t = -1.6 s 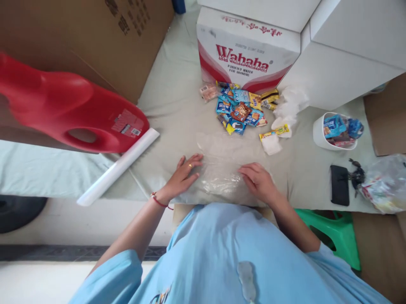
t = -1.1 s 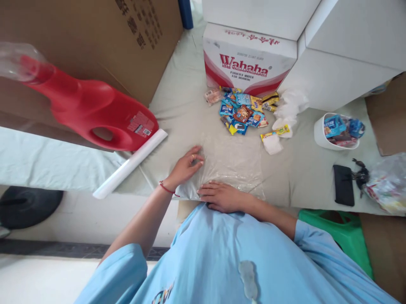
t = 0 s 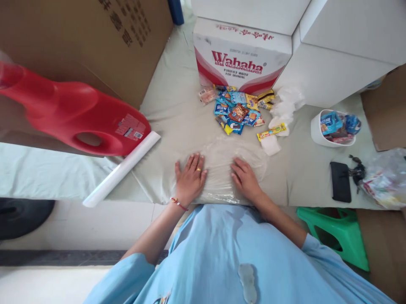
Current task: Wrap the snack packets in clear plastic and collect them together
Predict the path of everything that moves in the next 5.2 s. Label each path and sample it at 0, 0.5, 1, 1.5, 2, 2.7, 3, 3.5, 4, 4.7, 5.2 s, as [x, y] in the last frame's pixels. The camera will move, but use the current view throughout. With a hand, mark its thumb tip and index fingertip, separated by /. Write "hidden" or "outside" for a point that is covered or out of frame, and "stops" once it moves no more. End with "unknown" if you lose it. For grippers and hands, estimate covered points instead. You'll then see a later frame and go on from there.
dark blue snack packet: [235, 127] [233, 126] [253, 117] [244, 131] [232, 149] [232, 159] [225, 167] [228, 166] [222, 168] stops
brown snack packet: [239, 113] [239, 113] [239, 113] [234, 135] [228, 163] [224, 173] [224, 173] [224, 173] [224, 173] [224, 173] hidden
left hand: [206, 170]/[206, 156] [202, 177]/[206, 164] [207, 174]/[208, 158] [207, 174]/[209, 160] [207, 175]/[208, 160] [206, 177]/[206, 163] [206, 177]/[206, 163] [206, 177]/[201, 161] [203, 183]/[200, 165] [193, 178]/[194, 180] [167, 180]/[160, 172]
right hand: [232, 174]/[227, 167] [236, 133]/[235, 120] [252, 121]/[254, 123] [233, 121]/[240, 112] [225, 156]/[229, 159] [234, 165]/[232, 159] [227, 169]/[225, 164] [229, 173]/[226, 160] [222, 178]/[221, 160] [250, 179]/[246, 180] [246, 162]/[245, 166]

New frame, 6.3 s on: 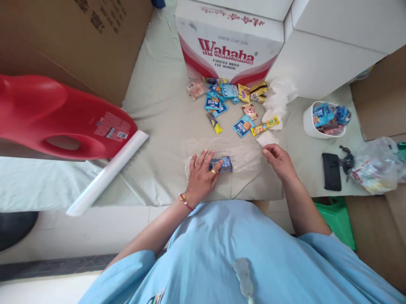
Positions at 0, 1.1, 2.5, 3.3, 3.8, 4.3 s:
clear plastic sheet: [231, 160] [223, 161] [210, 170] [226, 166] [228, 167] [216, 167]
left hand: [217, 171]/[222, 163] [215, 169]/[223, 163] [175, 161]/[178, 153] [219, 168]/[226, 163] [223, 169]/[227, 164] [216, 175]/[207, 166]
right hand: [262, 151]/[262, 151] [222, 151]/[219, 145] [221, 178]/[214, 172] [231, 173]/[224, 169] [234, 161]/[236, 162] [215, 170]/[214, 160]

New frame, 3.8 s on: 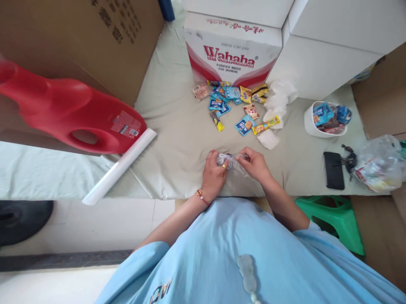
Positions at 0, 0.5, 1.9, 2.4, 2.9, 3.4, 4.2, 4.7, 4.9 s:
clear plastic sheet: [230, 161] [217, 160] [336, 118] [334, 109] [334, 115] stops
clear plastic sheet: [268, 139] [268, 139] [268, 139] [268, 139] [268, 139] [237, 160] [229, 170] [216, 168] [222, 165]
dark blue snack packet: [226, 160] [216, 159] [335, 119] [333, 110] hidden hidden hidden hidden hidden
left hand: [225, 165]/[229, 161] [218, 169]/[210, 160] [189, 188]/[194, 169] [190, 185]/[194, 176] [191, 181]/[192, 178] [230, 172]/[219, 159] [216, 157]/[215, 162] [199, 153]/[209, 159] [198, 154]/[201, 159]
right hand: [236, 158]/[237, 159] [217, 165]/[216, 156] [344, 122]/[343, 120] [342, 114]/[339, 112] [278, 138]/[274, 132] [239, 156]/[242, 158] [241, 157]/[241, 150] [222, 169]/[223, 168] [242, 158]/[245, 158]

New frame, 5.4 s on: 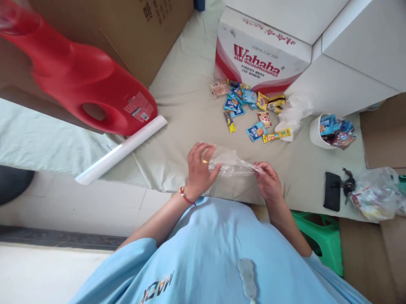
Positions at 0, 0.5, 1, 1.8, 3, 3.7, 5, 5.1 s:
clear plastic sheet: [231, 163] [246, 162] [233, 168] [227, 157] [238, 159] [232, 171] [237, 165] [236, 163]
left hand: [221, 163]/[216, 148] [231, 152]/[229, 156] [217, 156]/[212, 163] [207, 166]/[211, 160] [214, 152]/[214, 141] [211, 169]/[211, 149] [226, 145]/[223, 150] [231, 147]/[224, 154]
right hand: [258, 169]/[259, 170] [274, 159]/[276, 151] [261, 158]/[260, 159] [241, 142]/[240, 134] [257, 182]/[251, 183] [242, 163]/[236, 155] [220, 189]/[213, 185] [220, 188]/[213, 185]

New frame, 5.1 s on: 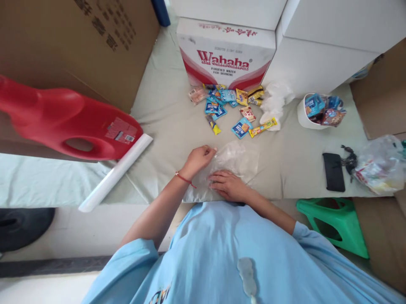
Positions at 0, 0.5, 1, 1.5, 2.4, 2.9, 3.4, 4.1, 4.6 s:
clear plastic sheet: [228, 163] [232, 166] [219, 162] [226, 169] [217, 171] stops
red and white snack packet: [247, 113] [247, 113] [247, 113] [247, 113] [251, 104] [241, 96] [238, 102] [234, 113] [216, 166]
yellow snack packet: [242, 97] [242, 97] [242, 97] [242, 97] [242, 97] hidden hidden hidden [218, 159]
left hand: [217, 148]/[214, 157] [216, 152]/[215, 155] [188, 141]/[181, 146] [209, 159]/[212, 156] [205, 165]/[205, 151] [205, 165]/[205, 152] [204, 165]/[205, 153] [204, 165]/[205, 153] [200, 166]/[199, 152]
right hand: [216, 191]/[209, 189] [216, 190]/[208, 185] [215, 190]/[200, 190] [197, 209]/[188, 208] [248, 106]/[251, 108] [243, 95]/[245, 100] unknown

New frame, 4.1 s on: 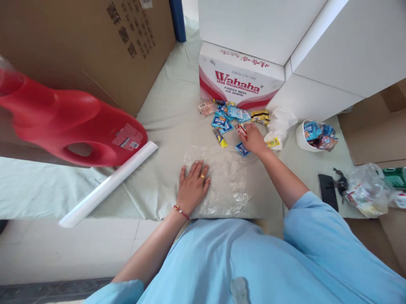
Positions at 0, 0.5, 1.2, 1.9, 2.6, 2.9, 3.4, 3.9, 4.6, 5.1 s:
clear plastic sheet: [219, 182] [219, 182] [219, 182] [219, 182] [219, 182] [216, 183] [214, 176] [216, 171] [217, 169] [217, 174]
red and white snack packet: [242, 130] [221, 181] [218, 184] [206, 181] hidden hidden hidden hidden hidden hidden
yellow snack packet: hidden [223, 173] [224, 182] [213, 180] [217, 182] [217, 182] [217, 182] [217, 182] [218, 180] [213, 178]
left hand: [209, 178]/[209, 166] [205, 179]/[204, 164] [201, 181]/[201, 166] [201, 181]/[201, 167] [184, 195]/[193, 183] [184, 216]/[191, 208] [186, 174]/[184, 180] [189, 194]/[196, 189] [220, 187]/[226, 179] [218, 186]/[220, 187]
right hand: [239, 135]/[240, 129] [224, 187]/[222, 169] [227, 189]/[222, 176] [216, 187]/[210, 172] [236, 205]/[230, 192] [242, 216]/[239, 215] [242, 180]/[242, 182] [235, 158]/[230, 157] [214, 154]/[215, 150] [220, 184]/[211, 181]

